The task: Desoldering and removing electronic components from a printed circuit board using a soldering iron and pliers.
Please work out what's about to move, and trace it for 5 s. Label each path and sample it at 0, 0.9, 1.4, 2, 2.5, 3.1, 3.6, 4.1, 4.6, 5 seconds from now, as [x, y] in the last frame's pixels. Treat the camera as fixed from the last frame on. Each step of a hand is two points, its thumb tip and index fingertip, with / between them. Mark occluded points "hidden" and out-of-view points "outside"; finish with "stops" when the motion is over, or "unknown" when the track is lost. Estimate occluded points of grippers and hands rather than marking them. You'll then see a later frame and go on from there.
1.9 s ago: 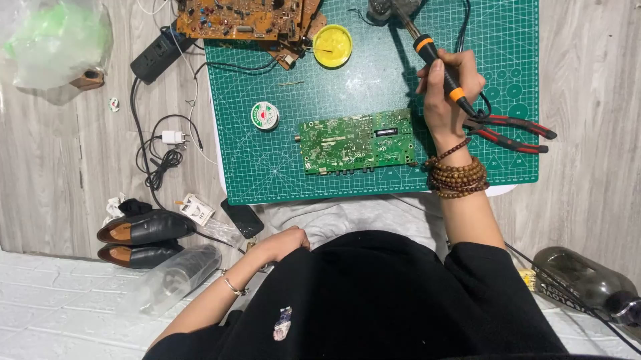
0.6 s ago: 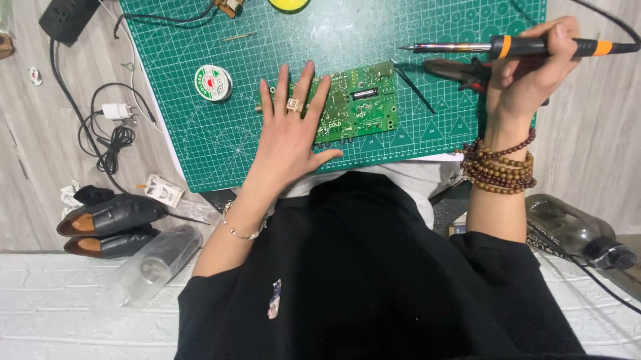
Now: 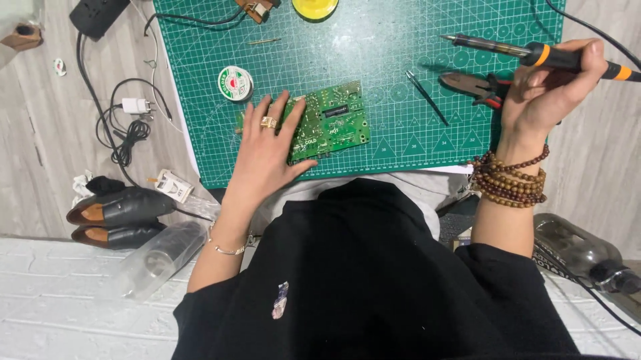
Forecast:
black and orange soldering iron: [541, 55] [602, 70] [626, 90] hidden hidden hidden [509, 95] [485, 109] [498, 102] [499, 102]
green circuit board: [306, 125] [321, 150] stops
black tweezers: [428, 98] [428, 98] [429, 98] [408, 54] [410, 51] [409, 51] [355, 92] [357, 91] [359, 81] [362, 84]
left hand: [315, 165]/[302, 99] [414, 77]/[418, 70] [423, 93]/[428, 86] [407, 57]/[420, 52] [410, 56]/[419, 47] [409, 54]/[418, 44] [363, 100]/[365, 90] [366, 93]/[367, 86] [367, 84]/[368, 72] [368, 87]/[369, 76]
right hand: [600, 51]/[562, 61] [612, 69]/[575, 61] [617, 72]/[569, 71] [597, 71]/[550, 92] [596, 72]/[549, 93] [596, 75]/[548, 97] [557, 78]/[534, 87] [534, 91]/[520, 92] [550, 90]/[530, 94] [549, 89]/[528, 94]

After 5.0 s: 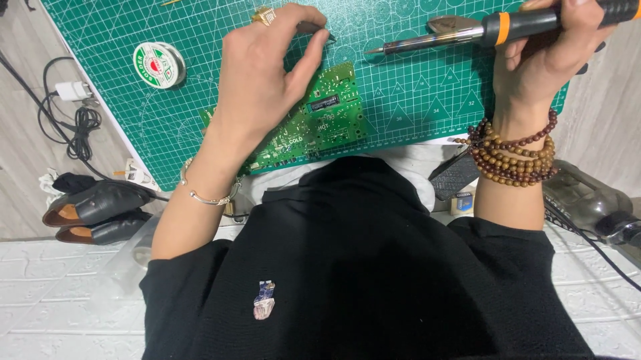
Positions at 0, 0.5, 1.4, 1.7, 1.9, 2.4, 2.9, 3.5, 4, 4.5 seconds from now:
black and orange soldering iron: [508, 27] [503, 27] [473, 39] [472, 40] [470, 40] [469, 41] [468, 41] [463, 43] [459, 45] [473, 36]
black tweezers: [314, 30] [316, 39] [332, 72] stops
left hand: [323, 34]/[320, 18] [324, 37]/[322, 27] [337, 69]/[338, 63] stops
right hand: [581, 0]/[550, 11] outside/[536, 16] [535, 7]/[528, 0] [533, 7]/[519, 3] [529, 8]/[516, 4] [528, 12]/outside [529, 10]/[540, 1] [521, 8]/[537, 3] [520, 12]/[529, 10] [537, 10]/[541, 1]

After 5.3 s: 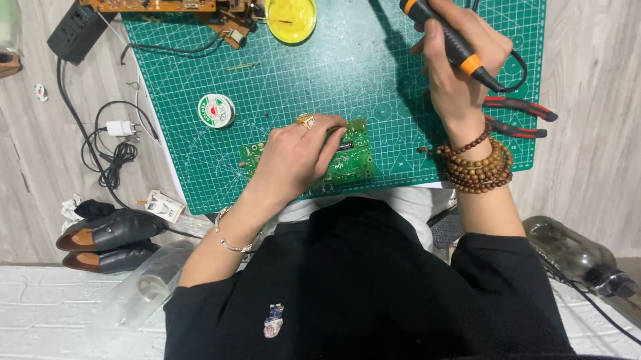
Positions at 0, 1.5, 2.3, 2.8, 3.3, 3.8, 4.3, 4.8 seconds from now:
black and orange soldering iron: [418, 10] [457, 132] [451, 130] [452, 131] [452, 130] [451, 131] stops
black tweezers: [335, 130] [348, 127] stops
left hand: [338, 131]/[338, 123] [356, 126]/[354, 124] [357, 120]/[358, 118] [357, 120]/[358, 118] [359, 120]/[359, 117] [359, 121]/[359, 116] [357, 120]/[358, 116] [354, 124]/[356, 117]
right hand: [423, 24]/outside [489, 120]/[475, 126] [487, 124]/[483, 121] [487, 124]/[485, 121] [487, 123]/[487, 120] [486, 123]/[490, 119] [483, 123]/[487, 120] [480, 125]/[480, 122]

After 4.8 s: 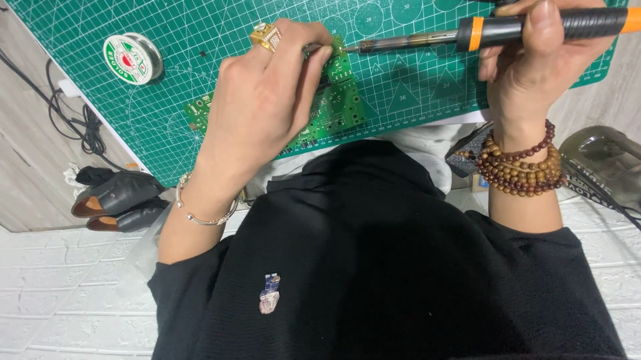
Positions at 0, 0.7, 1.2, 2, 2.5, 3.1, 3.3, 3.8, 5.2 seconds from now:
black and orange soldering iron: [484, 33] [529, 6] outside outside outside [531, 52] [525, 56] [510, 56] [511, 54]
black tweezers: [314, 48] [302, 40] [276, 51] [273, 54] [272, 53] [292, 69] [300, 70] [313, 58] [311, 53]
left hand: [325, 46]/[324, 35] [314, 43]/[310, 33] [285, 59]/[278, 40] [286, 61]/[278, 45] [285, 58]/[280, 43] [306, 75]/[298, 53] [314, 72]/[310, 54] [324, 60]/[321, 46] [327, 56]/[323, 45]
right hand: [545, 13]/[544, 6] outside outside outside outside [591, 30]/[567, 34] [582, 41]/[549, 43] [571, 46]/[540, 44] [573, 47]/[531, 46]

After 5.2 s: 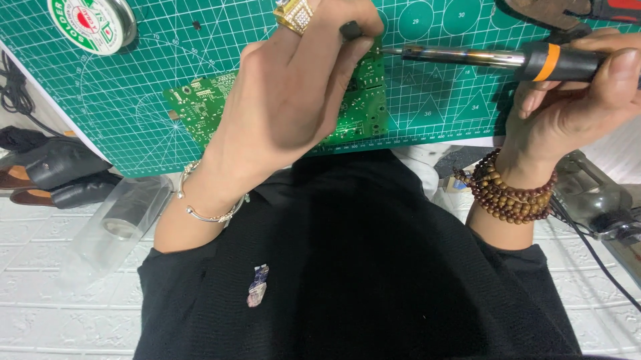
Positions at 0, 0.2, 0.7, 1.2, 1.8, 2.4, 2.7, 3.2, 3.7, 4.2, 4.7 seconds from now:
black and orange soldering iron: [554, 63] [553, 64] [552, 64] [549, 65] [548, 63] [542, 63] [542, 62] [541, 63] [539, 66] [537, 63] [533, 65]
black tweezers: [354, 32] [353, 31] [355, 29] [354, 28] [358, 29] [363, 29] [368, 31] [367, 31] [375, 33] stops
left hand: [370, 38]/[375, 25] [370, 38]/[375, 26] [372, 39]/[378, 27] [370, 34]/[378, 28] [368, 29]/[387, 16] [374, 30]/[395, 20] [376, 30]/[397, 20] [377, 33]/[401, 17] [389, 39]/[404, 24] stops
right hand: [631, 67]/[575, 57] [629, 69]/[576, 57] [629, 69]/[576, 57] [627, 72]/[573, 60] [633, 65]/[581, 46] [627, 63]/[566, 52] [624, 64]/[571, 45] [623, 65]/[573, 49] [617, 62]/[575, 51] [608, 60]/[573, 49] [606, 62]/[570, 53]

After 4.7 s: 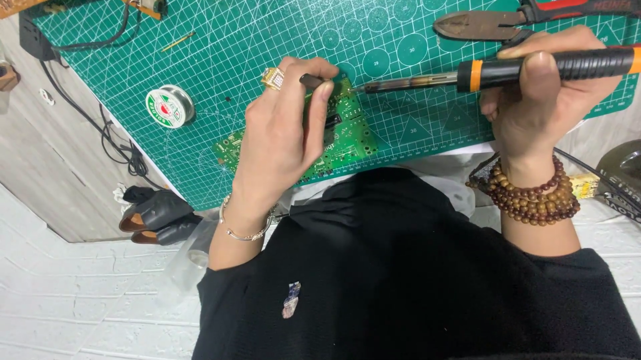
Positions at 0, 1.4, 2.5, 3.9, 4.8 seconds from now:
right hand: [541, 62]/[521, 58] [535, 71]/[513, 64] [528, 66]/[510, 62] stops

